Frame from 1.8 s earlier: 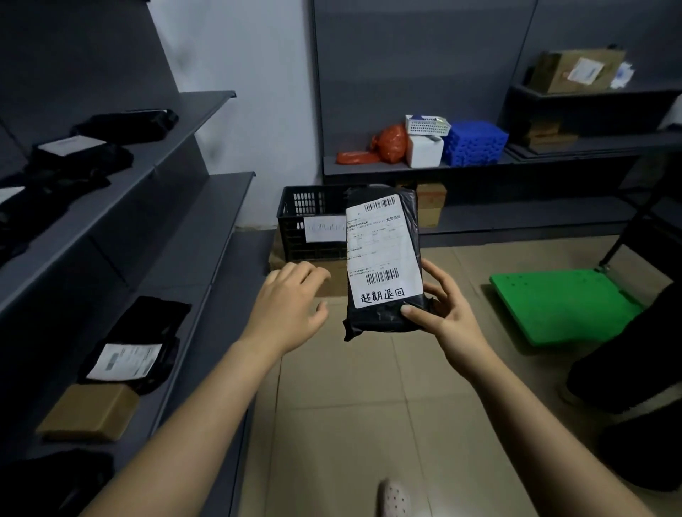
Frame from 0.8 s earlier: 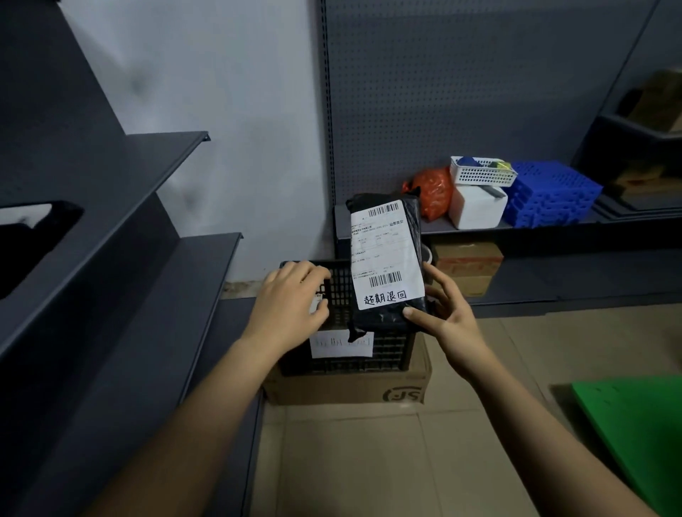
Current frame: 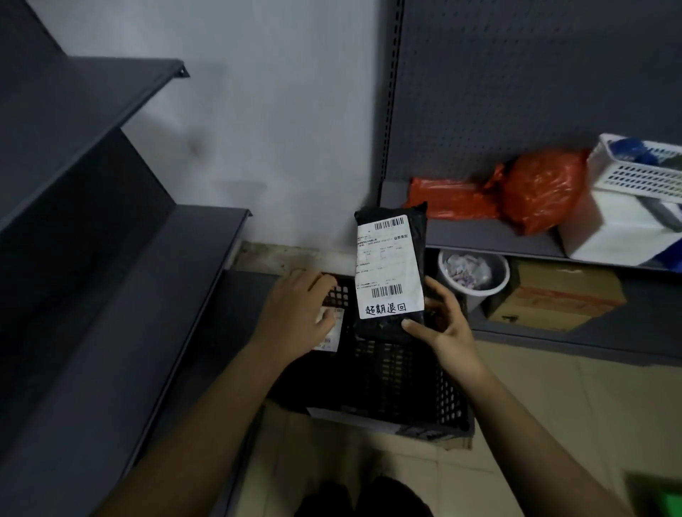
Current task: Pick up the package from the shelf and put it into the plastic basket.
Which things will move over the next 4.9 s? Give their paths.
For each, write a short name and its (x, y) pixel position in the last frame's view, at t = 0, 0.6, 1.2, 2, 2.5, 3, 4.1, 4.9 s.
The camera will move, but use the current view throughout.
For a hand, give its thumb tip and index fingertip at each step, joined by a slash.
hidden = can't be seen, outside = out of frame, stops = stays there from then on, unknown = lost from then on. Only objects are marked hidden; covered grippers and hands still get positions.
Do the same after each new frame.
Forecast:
black plastic mailer with white label: (390, 273) (369, 336) (361, 345) (357, 345) (353, 336) hidden hidden hidden
left hand: (327, 313)/(331, 290) (330, 351)/(332, 338) (335, 360)/(337, 337) (333, 360)/(338, 335) (330, 352)/(333, 334) (288, 345)/(284, 330) unknown
right hand: (402, 327)/(421, 281) (377, 363)/(388, 340) (364, 370)/(375, 349) (357, 365)/(356, 341) (354, 341)/(355, 326) (317, 326)/(314, 311) unknown

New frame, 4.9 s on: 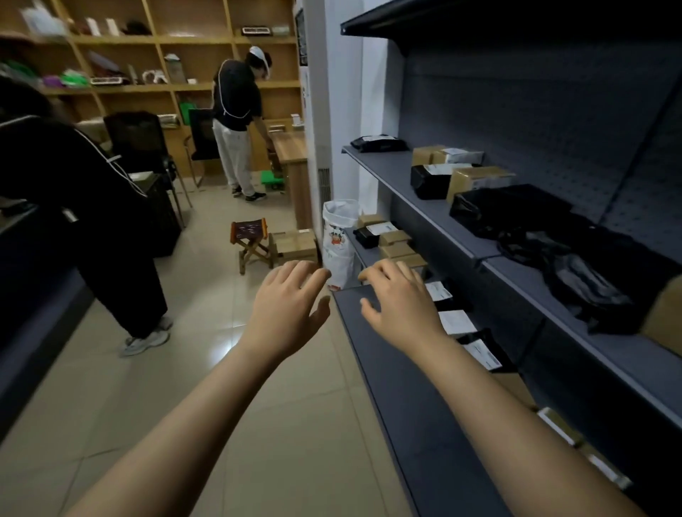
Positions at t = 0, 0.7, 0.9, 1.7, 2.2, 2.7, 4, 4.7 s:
small cardboard box with shipping label: (428, 158) (428, 158) (428, 158) (428, 158) (428, 158) (421, 156) (408, 151) (406, 153)
left hand: (323, 302)/(323, 277) (294, 190)/(297, 176) (306, 173)/(308, 161) (379, 148)/(383, 143) (405, 153)/(416, 144) (402, 155)/(413, 146) (393, 150)/(400, 139) (391, 152)/(395, 147)
right hand: (367, 297)/(365, 280) (322, 193)/(323, 182) (330, 176)/(332, 165) (399, 157)/(405, 150) (413, 160)/(426, 151) (409, 159)/(422, 150) (395, 155)/(414, 142) (395, 150)/(405, 142)

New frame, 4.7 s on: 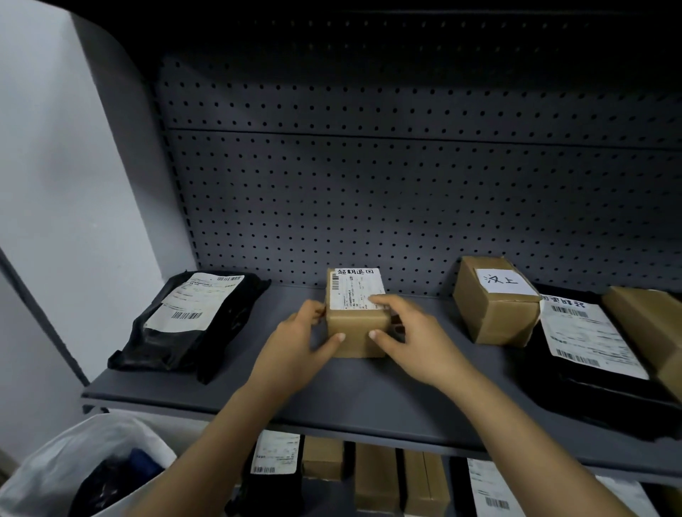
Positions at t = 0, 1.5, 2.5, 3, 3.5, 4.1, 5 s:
small cardboard box with shipping label: (357, 311) (462, 229) outside hidden hidden hidden hidden
left hand: (342, 335)/(325, 313) (396, 291)/(400, 235) outside unknown
right hand: (370, 330)/(368, 297) (513, 287)/(522, 217) outside unknown

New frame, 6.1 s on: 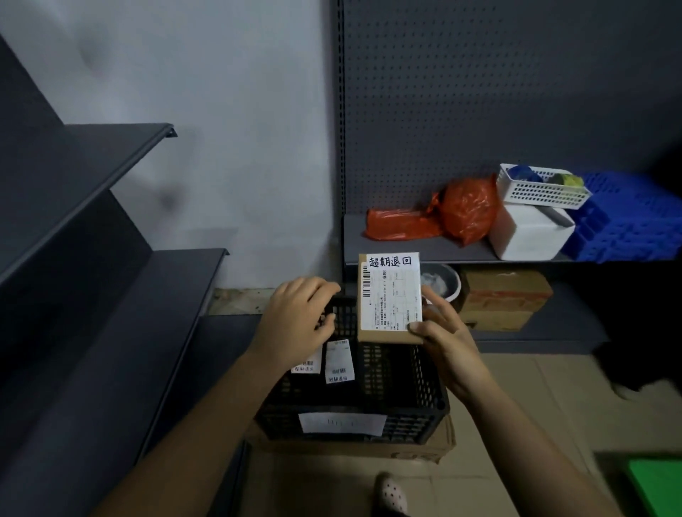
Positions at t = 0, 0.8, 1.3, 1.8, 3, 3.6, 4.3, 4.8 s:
small cardboard box with shipping label: (390, 297) (371, 342) (368, 356) (368, 352) hidden hidden hidden hidden
left hand: (327, 317)/(335, 293) (341, 356)/(342, 341) (343, 389)/(344, 365) (355, 371)/(357, 349) outside unknown
right hand: (407, 328)/(415, 289) (381, 351)/(385, 340) (373, 361)/(376, 355) (368, 368)/(363, 350) outside unknown

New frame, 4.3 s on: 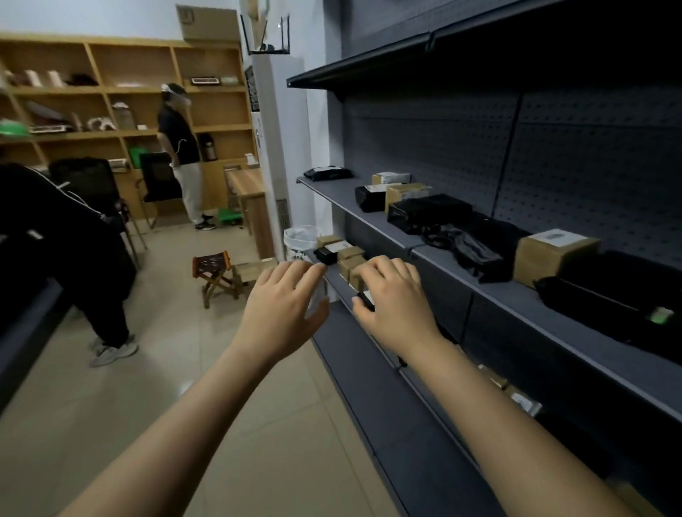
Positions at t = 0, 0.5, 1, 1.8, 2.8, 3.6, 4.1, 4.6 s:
small cardboard box with overhanging label: (391, 179) (391, 179) (391, 179) (391, 179) (386, 185) (357, 178) (352, 175) (347, 176)
left hand: (324, 298)/(319, 271) (289, 224)/(285, 208) (270, 182)/(269, 173) (324, 165)/(325, 160) (373, 186)/(384, 178) (347, 181)/(353, 164) (339, 178)/(347, 171) (338, 183)/(343, 174)
right hand: (360, 299)/(360, 283) (319, 228)/(317, 215) (290, 189)/(291, 179) (337, 174)/(341, 165) (375, 185)/(387, 183) (350, 180)/(362, 174) (347, 181)/(357, 174) (339, 175)/(347, 171)

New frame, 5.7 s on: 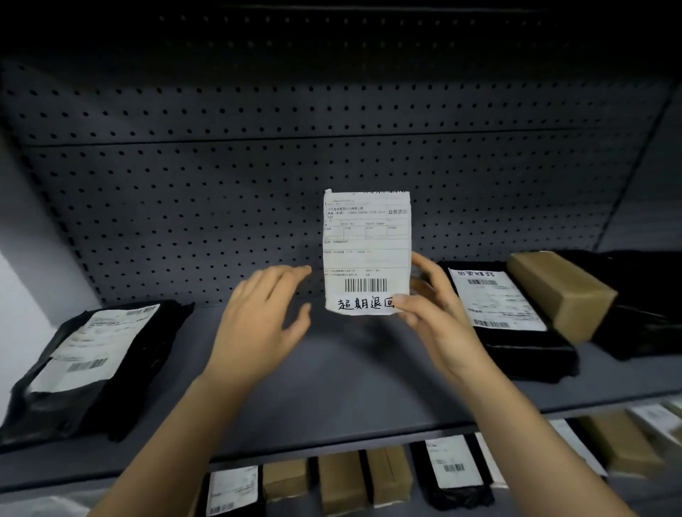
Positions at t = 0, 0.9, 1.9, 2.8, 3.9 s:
small cardboard box with overhanging label: (368, 253) (664, 275) outside outside outside
left hand: (304, 304)/(303, 270) (544, 318)/(542, 279) outside outside outside
right hand: (392, 303)/(398, 258) outside outside unknown

